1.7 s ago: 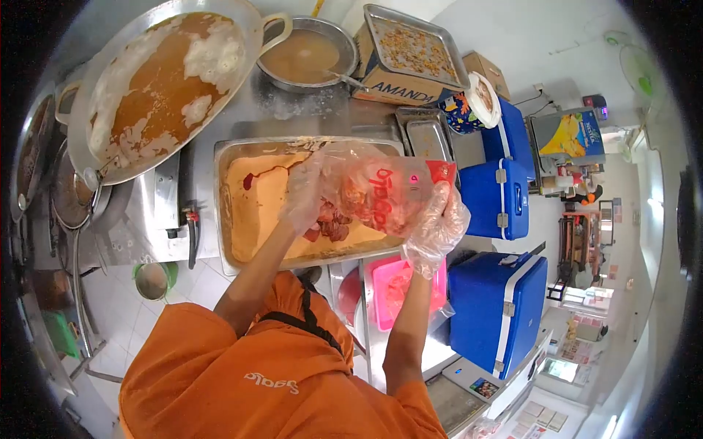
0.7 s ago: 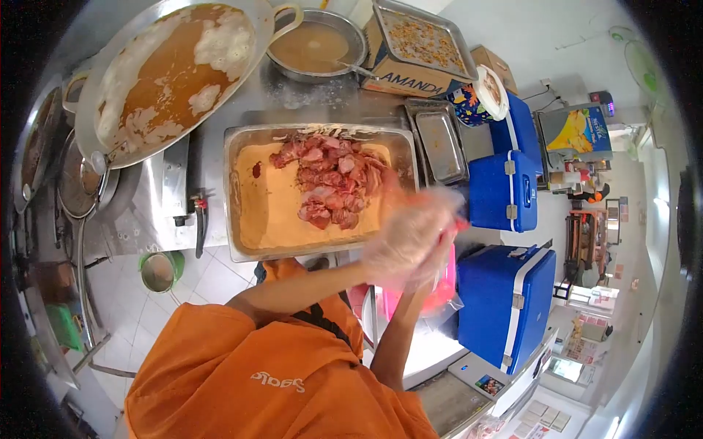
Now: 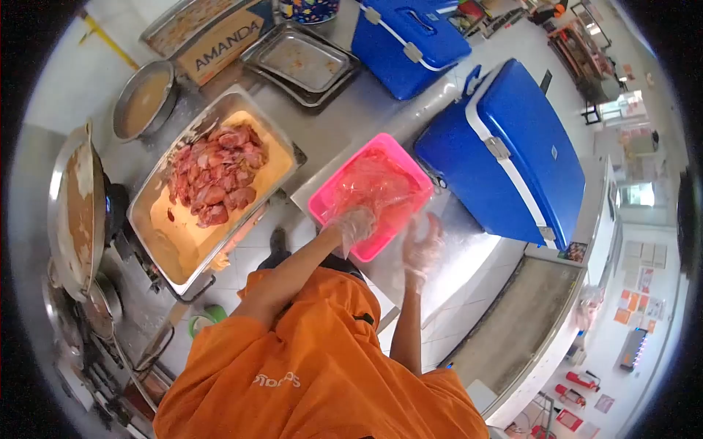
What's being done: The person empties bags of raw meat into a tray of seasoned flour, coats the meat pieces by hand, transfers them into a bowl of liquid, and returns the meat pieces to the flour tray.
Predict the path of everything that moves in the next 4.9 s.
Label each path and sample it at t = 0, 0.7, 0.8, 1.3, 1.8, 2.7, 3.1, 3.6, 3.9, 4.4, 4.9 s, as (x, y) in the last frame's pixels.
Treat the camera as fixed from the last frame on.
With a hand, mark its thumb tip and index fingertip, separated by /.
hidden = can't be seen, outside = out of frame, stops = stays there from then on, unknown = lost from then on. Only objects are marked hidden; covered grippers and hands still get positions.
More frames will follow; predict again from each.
clear plastic bag with red print: (373, 192) (389, 185) stops
pile of raw meat pieces: (216, 172) (216, 172) (216, 172) (216, 172) (216, 172) (216, 172) (215, 177) (213, 183) (205, 179) (208, 179) (217, 191)
left hand: (371, 229)/(366, 225) (353, 208)/(356, 216) (347, 215)/(348, 223) (245, 225)/(253, 244) (178, 256)/(181, 267) (205, 241)/(203, 241) (208, 217)/(205, 217) (195, 200)/(190, 203) (185, 209)/(175, 214) (198, 194)/(194, 189) (167, 210)/(165, 215)
right hand: (414, 217)/(428, 213) (405, 145)/(347, 126) (397, 144)/(339, 125) (361, 213)/(359, 200) (201, 242)/(207, 227) (203, 231)/(200, 229) (218, 169)/(229, 159) (194, 186)/(207, 183) (206, 131)/(227, 123) (190, 152)/(202, 153) (212, 137)/(228, 130)

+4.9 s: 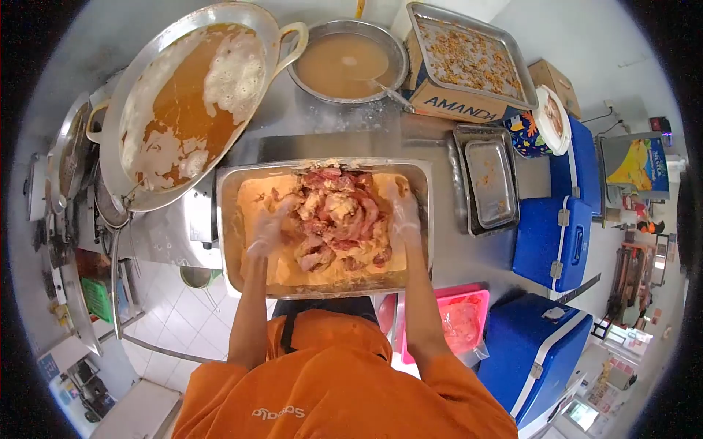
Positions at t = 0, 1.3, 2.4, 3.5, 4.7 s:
pile of raw meat pieces: (341, 219) (332, 228) (334, 235) (331, 215) (324, 209)
left hand: (292, 208)/(279, 200) (303, 202)/(300, 189) (297, 239)/(286, 223) (300, 220)/(296, 224) (329, 243)/(315, 231)
right hand: (388, 185)/(398, 183) (317, 202)/(313, 188) (299, 246)/(301, 210) (355, 185)/(349, 188) (324, 212)/(331, 213)

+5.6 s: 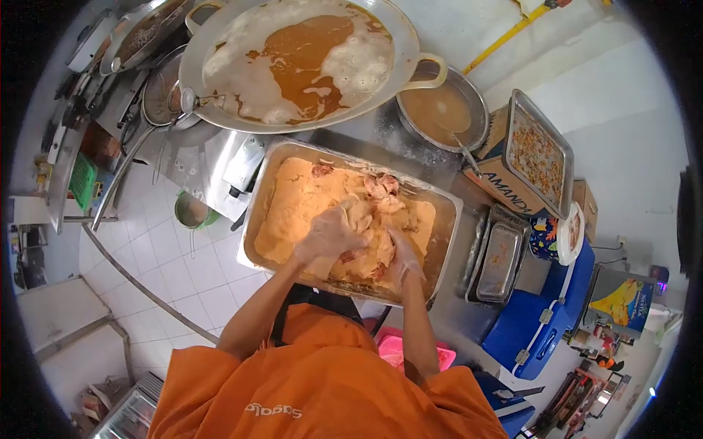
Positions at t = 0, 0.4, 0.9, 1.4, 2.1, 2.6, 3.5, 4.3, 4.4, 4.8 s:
pile of raw meat pieces: (368, 227) (356, 227) (362, 228) (364, 242) (375, 241) (365, 241) (362, 237) (350, 235) (359, 233) (361, 236)
left hand: (368, 234)/(353, 201) (323, 210)/(315, 201) (357, 230)/(352, 213) (350, 183)/(339, 177) (376, 233)/(368, 204) (352, 246)/(342, 215) (349, 230)/(333, 206) (297, 233)/(293, 225) (276, 231)/(272, 222) (264, 229)/(260, 219)
right hand: (391, 222)/(383, 223) (419, 206)/(425, 206) (399, 205)/(400, 215) (424, 231)/(431, 235) (399, 227)/(396, 210) (419, 238)/(417, 232) (399, 224)/(401, 215) (347, 245)/(341, 233) (313, 249)/(305, 236) (287, 257)/(287, 252)

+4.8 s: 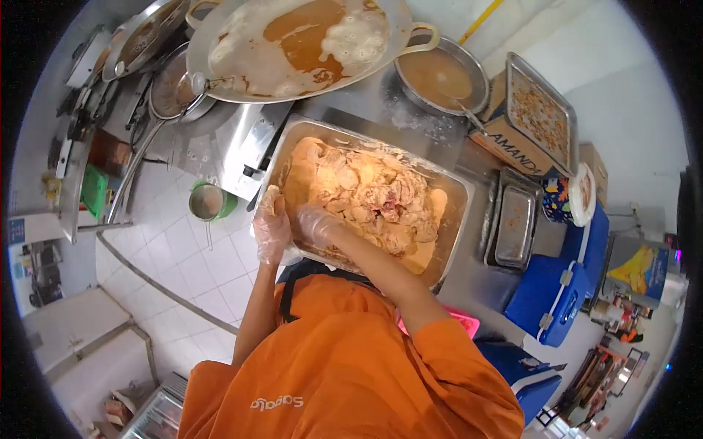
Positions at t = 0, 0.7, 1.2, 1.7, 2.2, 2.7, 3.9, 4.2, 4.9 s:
pile of raw meat pieces: (376, 203) (379, 208) (380, 208) (377, 203) (372, 200) (377, 197) (375, 196) (370, 198) (400, 187)
steel tray of seasoned flour: (362, 205) (362, 205) (362, 205) (362, 205) (362, 205) (362, 205) (362, 205) (362, 205) (381, 189)
left hand: (279, 199)/(275, 190) (354, 206)/(350, 196) (359, 211)/(349, 185) (358, 214)/(349, 189) (350, 202)/(333, 169) (368, 251)/(354, 235) (363, 239)/(353, 218) (334, 197)/(318, 186) (406, 198)/(387, 178)
right hand: (304, 229)/(304, 225) (397, 232)/(406, 227) (403, 240)/(403, 236) (385, 227)/(387, 220) (388, 218)/(390, 212) (386, 250)/(393, 242) (382, 232)/(385, 230) (391, 232)/(399, 230) (424, 194)/(419, 188)

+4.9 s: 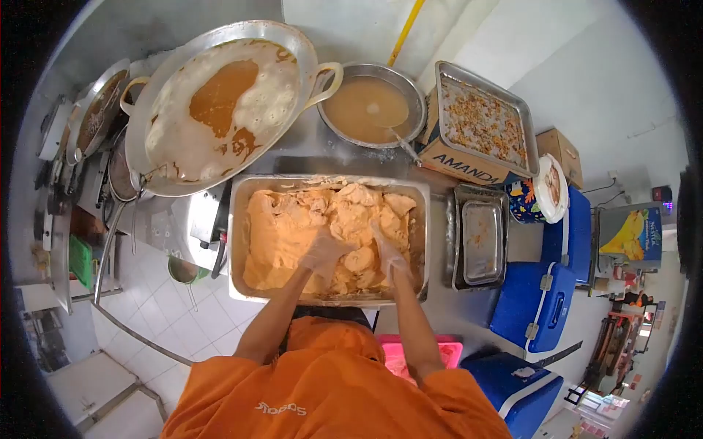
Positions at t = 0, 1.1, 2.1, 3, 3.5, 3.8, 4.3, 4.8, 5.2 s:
left hand: (353, 245)/(333, 227) (347, 194)/(336, 199) (288, 221)/(278, 232) (321, 224)/(312, 206) (305, 218)/(294, 206) (327, 219)/(320, 203) (360, 221)/(351, 201) (342, 225)/(329, 221) (338, 215)/(325, 201)
right hand: (372, 236)/(370, 228) (390, 212)/(397, 201) (391, 200)/(397, 199) (352, 214)/(347, 204) (389, 208)/(397, 206) (368, 209)/(366, 203) (389, 220)/(392, 208) (373, 228)/(367, 213) (371, 228)/(365, 221)

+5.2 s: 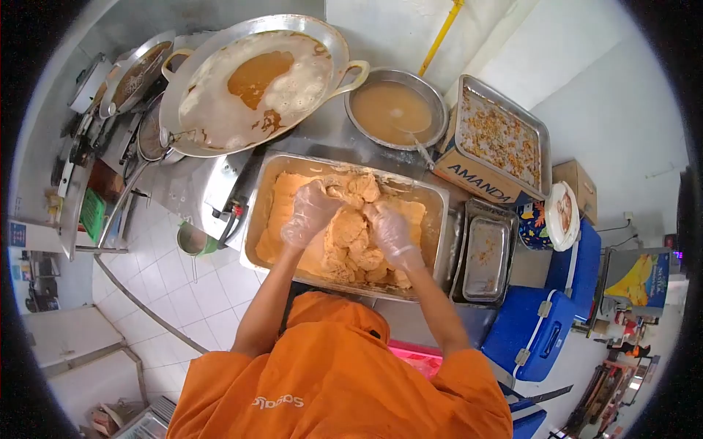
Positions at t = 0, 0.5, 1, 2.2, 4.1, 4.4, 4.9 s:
pile of raw meat pieces: (354, 228) (355, 227) (354, 224) (361, 217) (368, 225) stops
steel tray of seasoned flour: (345, 227) (345, 227) (344, 227) (357, 216) stops
left hand: (345, 200)/(335, 186) (357, 197)/(345, 180) (291, 254)/(286, 240) (372, 222)/(359, 200) (405, 121)/(399, 112) (326, 196)/(315, 183) (319, 233)/(307, 225)
right hand: (376, 223)/(371, 215) (369, 212)/(367, 204) (389, 206)/(387, 197) (384, 146)/(388, 149) (395, 165)/(392, 160) (385, 147)/(387, 135) (381, 142)/(377, 133)

